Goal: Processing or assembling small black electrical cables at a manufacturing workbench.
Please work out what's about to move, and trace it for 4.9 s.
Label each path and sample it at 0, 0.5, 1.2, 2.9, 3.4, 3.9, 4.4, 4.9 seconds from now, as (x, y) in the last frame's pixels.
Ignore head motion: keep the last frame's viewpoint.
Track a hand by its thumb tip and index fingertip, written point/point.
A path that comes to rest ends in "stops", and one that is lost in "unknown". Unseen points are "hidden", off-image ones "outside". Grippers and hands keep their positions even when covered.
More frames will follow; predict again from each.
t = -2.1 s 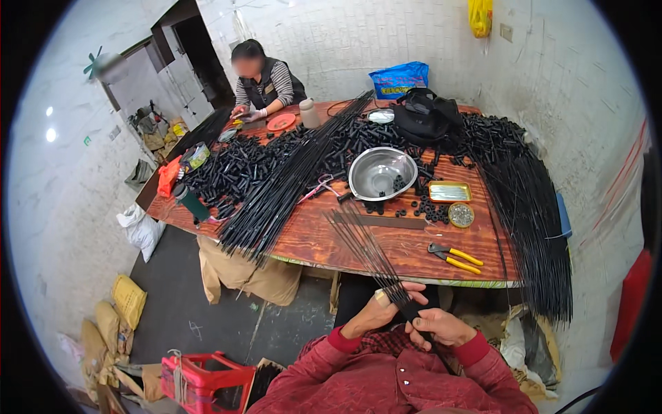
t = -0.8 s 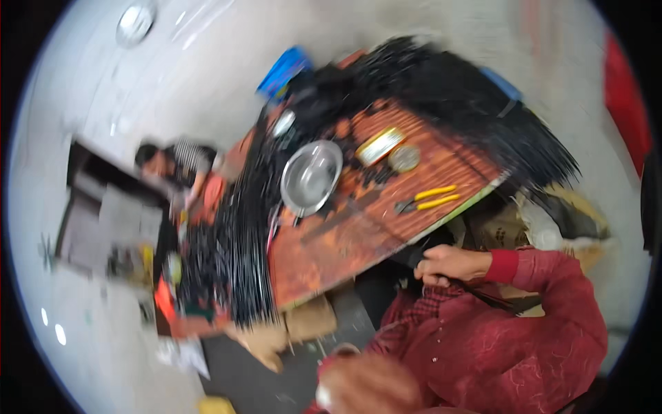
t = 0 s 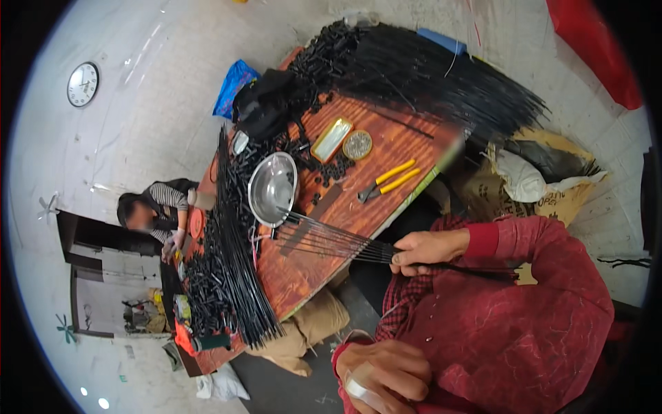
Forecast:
bundle of thin black rods: (383, 254) (382, 258) (382, 259) (386, 235) (387, 235) (359, 243) (327, 266) (320, 265)
stainless steel bowl: (273, 188) (273, 188) (273, 188) (273, 164) (269, 172) stops
left hand: outside/(411, 411) outside/(404, 409) outside/(406, 413) (280, 188)/(282, 185) (298, 210)/(302, 207) (345, 251)/(324, 221) (358, 273)/(357, 261) (310, 222)/(313, 211)
right hand: (394, 263)/(398, 272) (394, 266)/(399, 276) (395, 265)/(400, 275) (398, 243)/(401, 255) (391, 242)/(398, 253) (366, 246)/(374, 260) (317, 281)/(334, 297) (328, 272)/(332, 277)

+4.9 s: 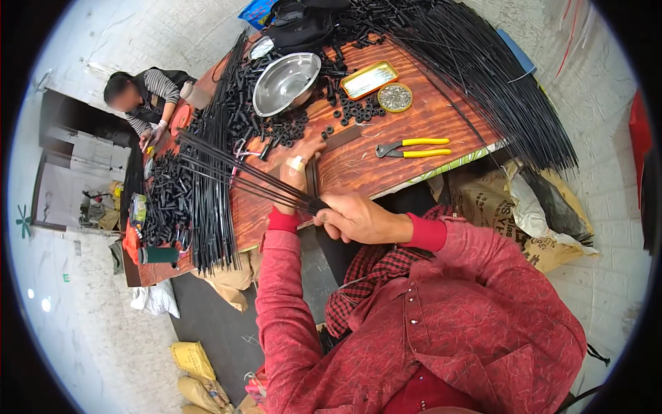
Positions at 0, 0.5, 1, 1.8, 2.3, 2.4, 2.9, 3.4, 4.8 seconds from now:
bundle of thin black rods: (310, 204) (322, 219) (313, 218) (339, 214) (347, 205) (348, 205) (348, 205) hidden (330, 185)
left hand: (313, 152)/(320, 141) (307, 148)/(314, 128) (297, 144)/(305, 125) (314, 154)/(324, 132) (340, 221)/(348, 182) (353, 220)/(352, 176) (363, 208)/(361, 172) unknown
right hand: (323, 216)/(324, 223) (347, 233)/(350, 243) (337, 231)/(341, 240) (349, 228)/(348, 231) (357, 216)/(356, 223) (358, 216)/(357, 224) (356, 212)/(351, 206) (381, 217)/(378, 201) (341, 207)/(336, 195)

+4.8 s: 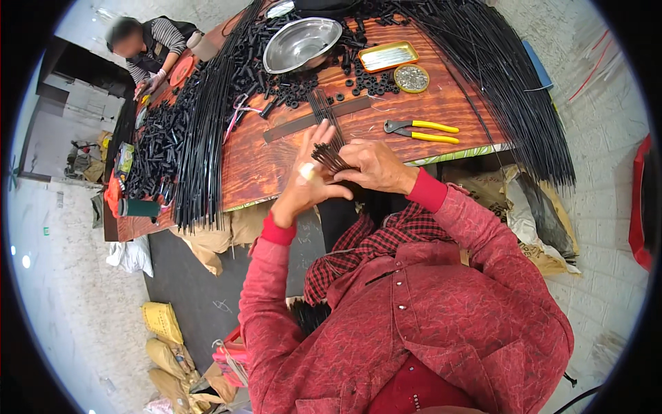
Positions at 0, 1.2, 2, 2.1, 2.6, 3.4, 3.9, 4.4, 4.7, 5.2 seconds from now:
bundle of thin black rods: (333, 153) (335, 151) (343, 149) (343, 149) (336, 158) (338, 163) (339, 163) (342, 168) stops
thin silver wire: hidden hidden hidden (385, 57) (342, 132) (346, 140) (348, 143) (341, 144) hidden hidden
left hand: (352, 187)/(337, 130) (331, 165)/(337, 151) (323, 167)/(331, 154) (324, 165)/(332, 151) (335, 151)/(337, 135) (344, 156)/(345, 141) (346, 159)/(348, 144) (344, 162)/(343, 146) (347, 162)/(346, 146) (349, 156)/(347, 139)
right hand: (341, 178)/(338, 164) (339, 185)/(344, 167) (384, 59)/(385, 56) (385, 54)/(386, 52) (359, 128)/(343, 124) (363, 134)/(349, 127) (360, 144)/(356, 135) (351, 149)/(344, 136) (353, 148)/(348, 137) (325, 150)/(327, 135)

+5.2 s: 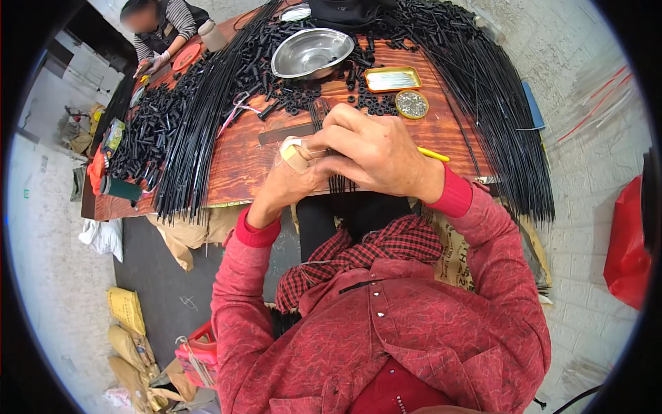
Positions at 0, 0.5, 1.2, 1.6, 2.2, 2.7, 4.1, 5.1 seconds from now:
bundle of thin black rods: (339, 183) (324, 133) (332, 144) (333, 127) hidden hidden (334, 182) (335, 182)
thin silver wire: hidden hidden hidden hidden hidden (376, 72) (322, 103) (321, 102)
left hand: (344, 171)/(344, 154) (343, 191)/(346, 172) (339, 171)/(357, 149) (347, 170)/(355, 138) unknown
right hand: (325, 161)/(329, 147) (312, 172)/(315, 161) (301, 182)/(302, 173) (305, 172)/(307, 156) (384, 83)/(384, 81) (379, 69)/(379, 67) (337, 104)/(326, 101) (328, 102)/(326, 99)

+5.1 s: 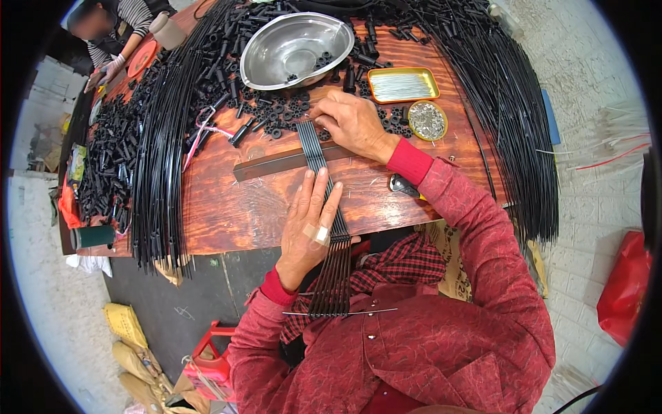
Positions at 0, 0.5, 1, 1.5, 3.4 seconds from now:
bundle of thin black rods: (337, 228) (337, 228) hidden hidden (344, 261)
thin silver wire: (340, 314) (342, 311) hidden hidden (366, 364)
right hand: (321, 118)/(319, 114) (318, 117)/(312, 113) (321, 119)/(311, 115) (319, 120)/(308, 115) (394, 86)/(396, 84)

